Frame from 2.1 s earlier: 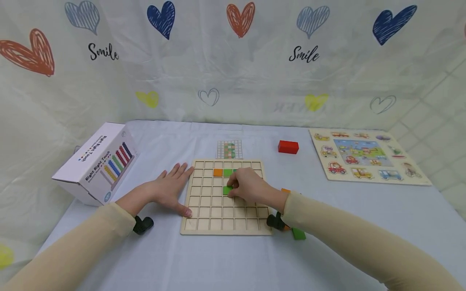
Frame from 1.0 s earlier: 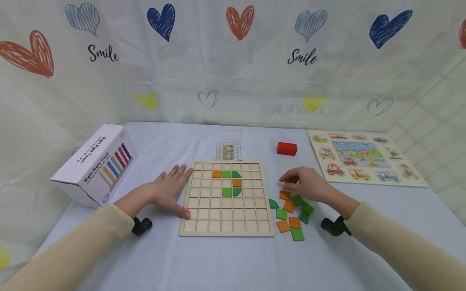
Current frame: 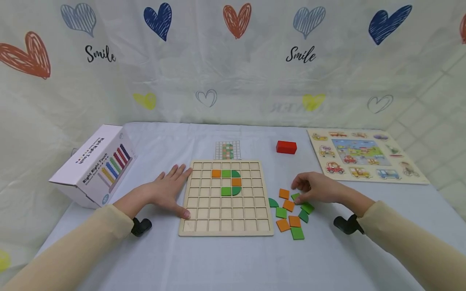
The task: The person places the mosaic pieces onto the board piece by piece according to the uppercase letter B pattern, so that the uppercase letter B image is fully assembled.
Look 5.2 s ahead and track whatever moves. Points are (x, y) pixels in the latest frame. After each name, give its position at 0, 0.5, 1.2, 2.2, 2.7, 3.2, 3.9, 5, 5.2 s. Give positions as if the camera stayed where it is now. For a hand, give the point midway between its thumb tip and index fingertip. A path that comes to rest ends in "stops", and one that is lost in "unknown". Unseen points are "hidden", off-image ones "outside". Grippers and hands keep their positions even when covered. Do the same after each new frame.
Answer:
light green square tile: (296, 197) (295, 190) (280, 177) (219, 180) (215, 182) stops
right hand: (299, 197) (299, 193) (286, 179) (226, 182) (222, 185) (221, 183) (224, 180) (292, 191) (288, 194)

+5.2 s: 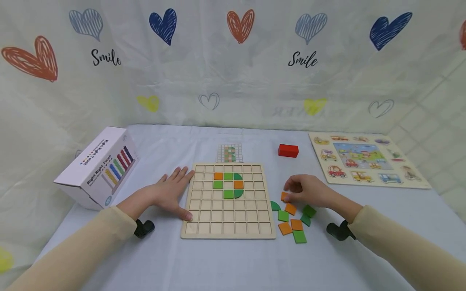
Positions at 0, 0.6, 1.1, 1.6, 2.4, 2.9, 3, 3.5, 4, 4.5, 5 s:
orange square tile: (285, 196) (285, 190) (278, 184) (239, 186) (217, 193) stops
right hand: (290, 197) (290, 193) (284, 186) (247, 189) (224, 197) (223, 197) (223, 197) (222, 197) (229, 193) (276, 191) (309, 205)

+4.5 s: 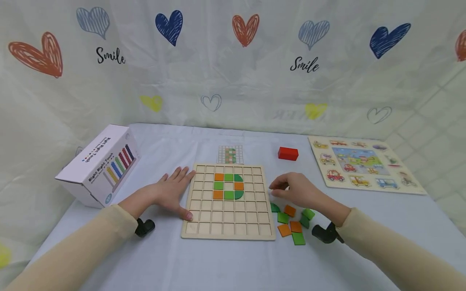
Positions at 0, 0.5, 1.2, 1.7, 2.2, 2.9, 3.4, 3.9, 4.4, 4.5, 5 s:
light green square tile: (308, 214) (308, 214) (305, 205) (274, 194) (228, 203) (218, 206) stops
right hand: (277, 193) (309, 207) (311, 208) (281, 197) (237, 206) (224, 209) (223, 209) (223, 209) (225, 207) (227, 206) (263, 197)

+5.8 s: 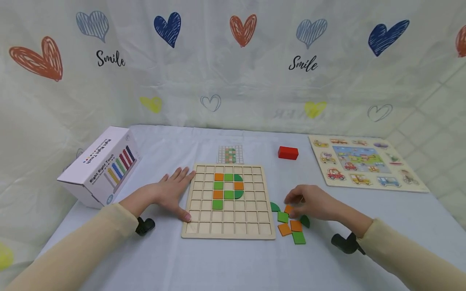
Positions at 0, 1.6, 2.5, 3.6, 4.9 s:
orange square tile: (289, 210) (246, 200) (228, 205) stops
right hand: (293, 210) (252, 203) (234, 209) (234, 209) (277, 208)

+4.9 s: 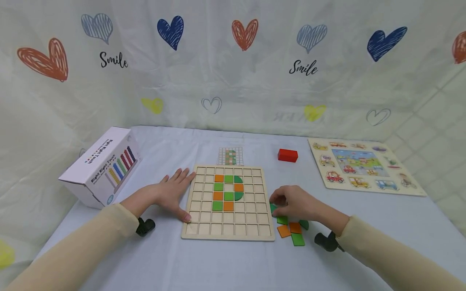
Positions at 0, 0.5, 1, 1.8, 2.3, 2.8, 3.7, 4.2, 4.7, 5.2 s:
dark green quarter-circle tile: (274, 208) (273, 205) (261, 200) (239, 206) stops
right hand: (277, 210) (277, 208) (266, 204) (243, 209) (242, 211) (244, 209) (247, 208) (252, 205) (288, 209) (298, 225)

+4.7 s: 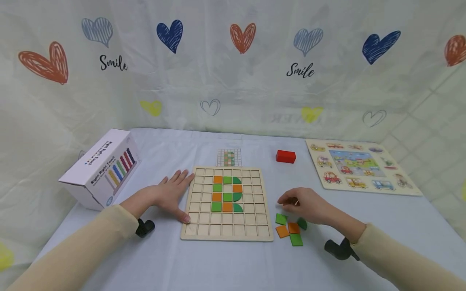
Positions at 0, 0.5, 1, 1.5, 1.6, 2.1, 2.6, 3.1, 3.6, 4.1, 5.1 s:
orange square tile: (293, 228) (293, 227) (292, 217) (283, 208) (275, 208) (234, 214) (219, 216) (215, 218) stops
right hand: (286, 209) (297, 225) (296, 221) (287, 212) (279, 212) (238, 217) (224, 221) (220, 222) (220, 221) (220, 221) (276, 209)

